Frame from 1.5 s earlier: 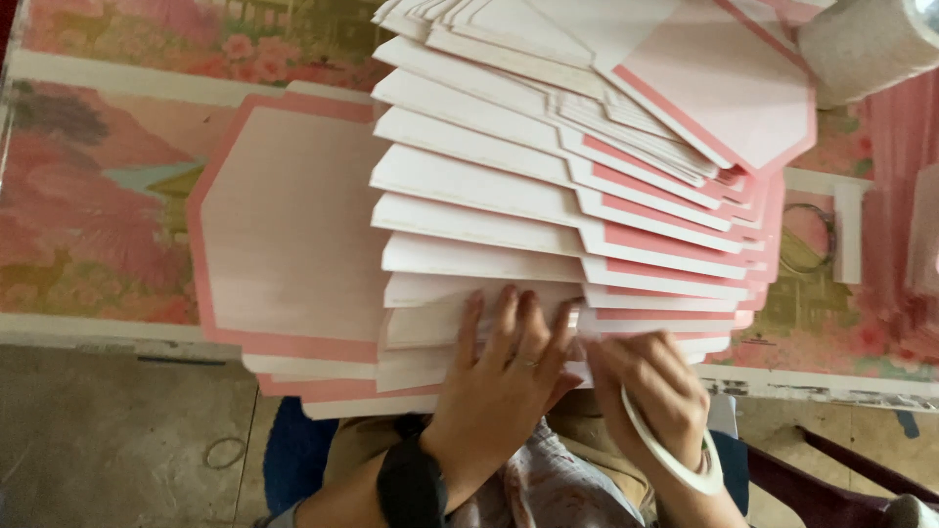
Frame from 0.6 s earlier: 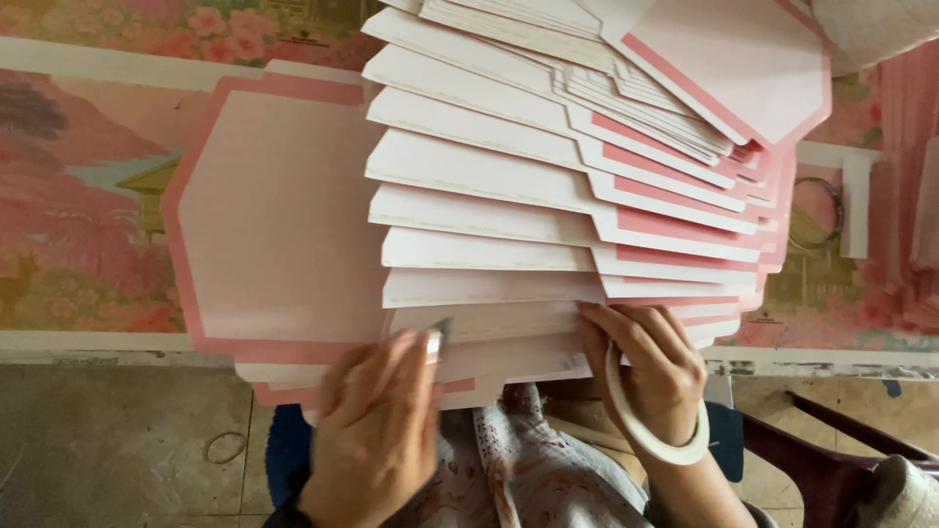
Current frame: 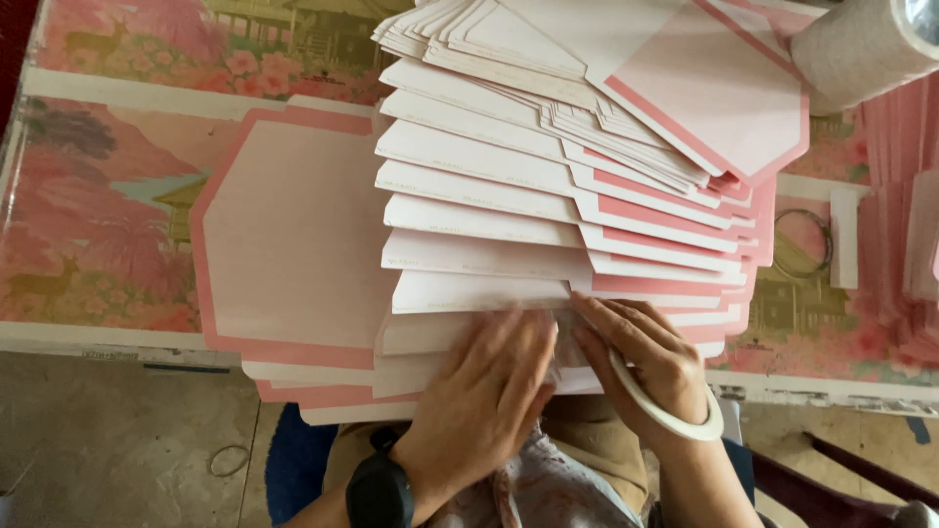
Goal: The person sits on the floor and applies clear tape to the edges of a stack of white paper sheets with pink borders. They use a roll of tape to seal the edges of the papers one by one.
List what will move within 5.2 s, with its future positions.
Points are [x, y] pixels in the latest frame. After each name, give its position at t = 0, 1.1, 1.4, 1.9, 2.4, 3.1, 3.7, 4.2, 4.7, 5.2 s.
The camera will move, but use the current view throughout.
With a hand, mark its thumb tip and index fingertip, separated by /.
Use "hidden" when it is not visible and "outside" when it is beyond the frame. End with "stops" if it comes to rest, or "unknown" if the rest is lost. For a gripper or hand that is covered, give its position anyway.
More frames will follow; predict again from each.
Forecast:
thin white tape roll: [666, 399] [633, 409] [630, 416] [677, 376] [549, 423] [626, 412] [678, 379] [557, 432] [642, 418] [675, 438]
small metal blade: [555, 326] [390, 348] [549, 334] [544, 303] [379, 326] [438, 348] [552, 304] [372, 329] [387, 349] [618, 389]
left hand: [556, 378]/[549, 321] [381, 376]/[379, 343] [524, 384]/[541, 330] [556, 373]/[541, 305] [387, 368]/[381, 325] [430, 378]/[432, 344] [557, 374]/[547, 311] [389, 372]/[378, 331] [379, 378]/[372, 347] [569, 418]/[609, 390]
right hand: [590, 322]/[583, 294] [572, 332]/[567, 316] [581, 341]/[574, 341] [592, 329]/[578, 291] [467, 353]/[445, 338] [564, 330]/[564, 326] [593, 334]/[580, 297] [473, 363]/[451, 346] [562, 337]/[563, 323] [588, 353]/[588, 330]

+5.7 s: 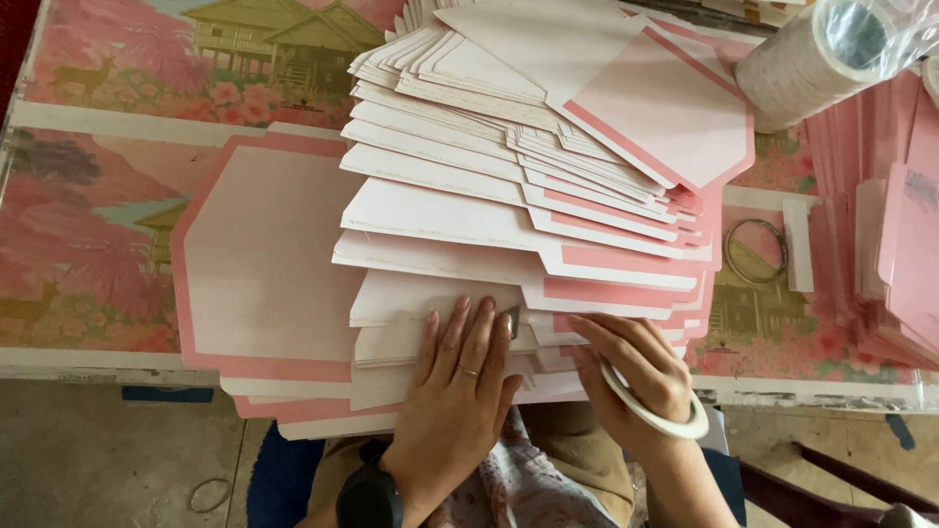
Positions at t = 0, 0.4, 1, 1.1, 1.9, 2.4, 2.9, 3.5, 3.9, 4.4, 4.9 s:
thin white tape roll: [654, 400] [534, 420] [595, 419] [584, 415] [635, 401] [499, 444] [584, 418] [634, 409] [640, 418] [564, 398] [568, 396]
small metal blade: [511, 321] [307, 343] [363, 364] [358, 364] [505, 320] [342, 343] [364, 356] [529, 362] [508, 336] [276, 292] [312, 255]
fanned stack of white paper sheets with pink borders: [531, 257] [531, 257] [531, 257] [520, 256] [520, 261] [520, 261] [520, 261] [521, 259] [518, 263] [507, 260] [505, 249]
left hand: [523, 378]/[509, 315] [349, 388]/[301, 339] [364, 401]/[347, 362] [366, 401]/[348, 360] [520, 390]/[506, 332] [344, 391]/[335, 351] [340, 387]/[350, 349] [522, 409]/[523, 352] [529, 394]/[506, 337] [301, 345]/[284, 289] [332, 316]/[317, 250]
right hand: [581, 348]/[571, 320] [458, 365]/[444, 340] [535, 346]/[523, 332] [542, 344]/[528, 331] [554, 349]/[539, 318] [429, 366]/[405, 346] [531, 343]/[520, 332] [575, 340]/[548, 323] [567, 354]/[557, 330] [484, 342]/[472, 321] [473, 344]/[469, 314]

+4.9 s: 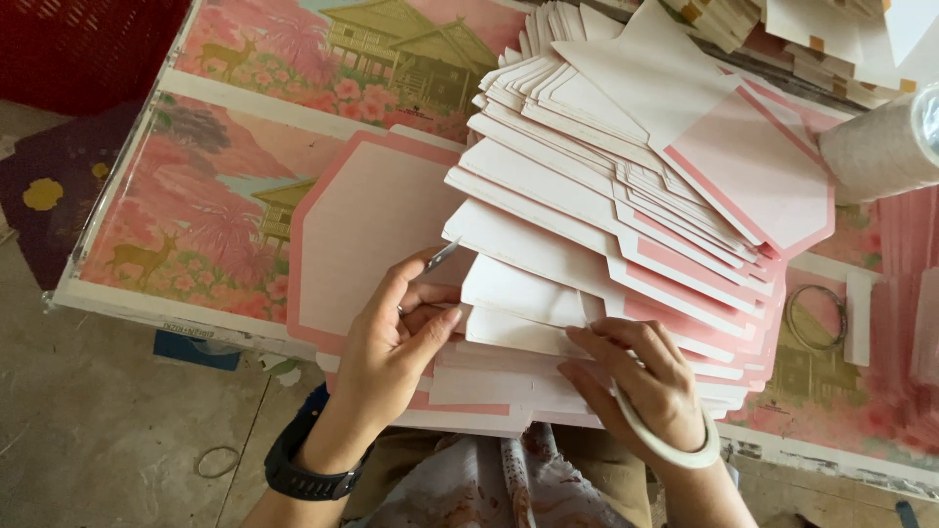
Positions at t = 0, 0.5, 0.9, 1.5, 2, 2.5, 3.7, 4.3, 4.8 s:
thin white tape roll: [666, 425] [645, 431] [641, 420] [632, 364] [606, 405] [683, 418] [693, 470] [634, 433] [676, 428]
small metal blade: [442, 255] [445, 239] [458, 234] [466, 247] [427, 325] [476, 329] [621, 331] [461, 338] [628, 354]
left hand: [454, 313]/[442, 251] [473, 323]/[434, 237] [462, 312]/[442, 239] [471, 316]/[456, 249] [432, 371]/[419, 326] [453, 367]/[468, 324] [606, 381]/[612, 328] [443, 372]/[454, 337] [573, 403]/[619, 361]
right hand: [570, 361]/[575, 333] [584, 344]/[573, 330] [573, 344]/[571, 332] [604, 281]/[597, 282] [526, 341]/[502, 314] [622, 347]/[619, 326] [621, 388]/[619, 386] [575, 355]/[567, 338] [633, 363]/[617, 348]

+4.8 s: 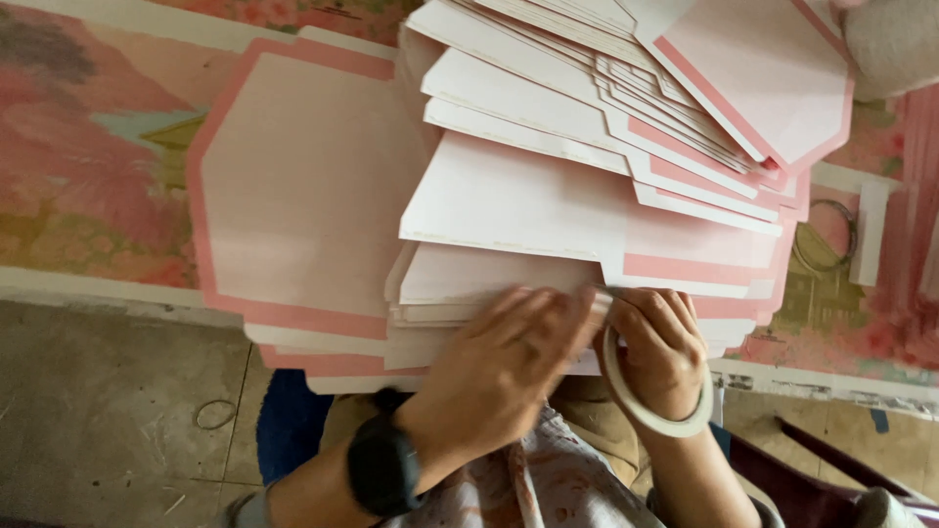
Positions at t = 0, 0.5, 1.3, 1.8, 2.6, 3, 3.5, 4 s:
thin white tape roll: [657, 381] [704, 357] [586, 400] [659, 390] [678, 440] [563, 381] [661, 391] [683, 373]
small metal blade: [602, 304] [567, 266] [408, 318] [595, 308] [593, 297] [414, 329] [481, 314] [600, 344]
fanned stack of white paper sheets with pink borders: [605, 217] [596, 214] [596, 214] [599, 221] [592, 224] [592, 224] [585, 210] [594, 213]
left hand: [541, 360]/[590, 315] [577, 348]/[566, 277] [396, 358]/[400, 319] [540, 368]/[584, 322] [594, 354]/[586, 289] [417, 379]/[421, 346] [476, 365]/[478, 320] [574, 384]/[598, 332]
right hand: [609, 310]/[592, 294] [618, 302]/[612, 267] [530, 324]/[503, 304] [610, 312]/[590, 299] [597, 364]/[585, 352] [475, 324]/[462, 307] [598, 310]/[597, 302] [636, 307]/[607, 285]

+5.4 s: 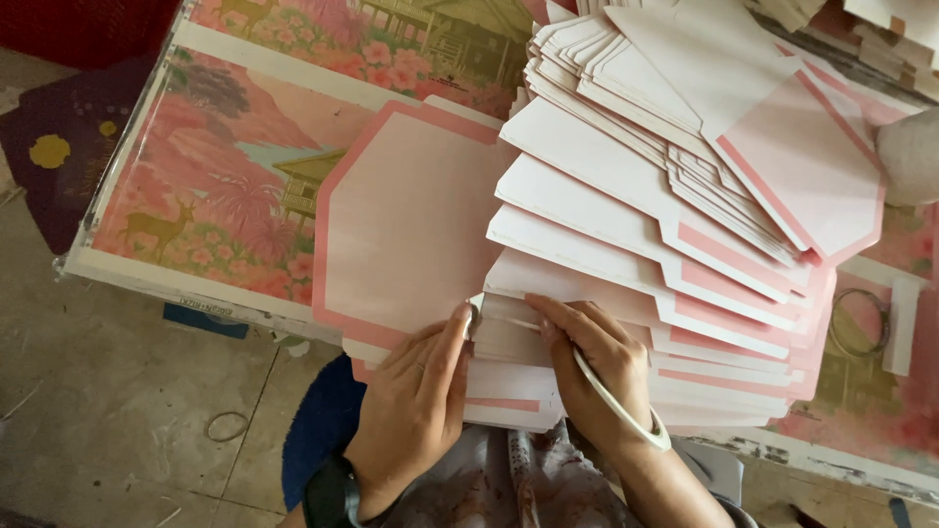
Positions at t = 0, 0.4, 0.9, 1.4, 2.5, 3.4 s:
thin white tape roll: [622, 400] [726, 419] [797, 452] [787, 430] [623, 406] [739, 427]
small metal blade: [474, 312] [531, 321] [742, 423] [690, 401] [492, 335] [611, 321]
fanned stack of white paper sheets with pink borders: [653, 279] [656, 268] [696, 270] [695, 266] [666, 266] [686, 272]
left hand: [469, 356]/[470, 311] [490, 354]/[521, 314] [674, 437]/[734, 415] [633, 408]/[686, 389] [482, 363]/[487, 327] [577, 373]/[613, 323]
right hand: [555, 323]/[532, 303] [658, 342]/[657, 318] [688, 353]/[714, 336] [712, 341]/[700, 321] [557, 326]/[537, 307] [665, 347]/[670, 338]

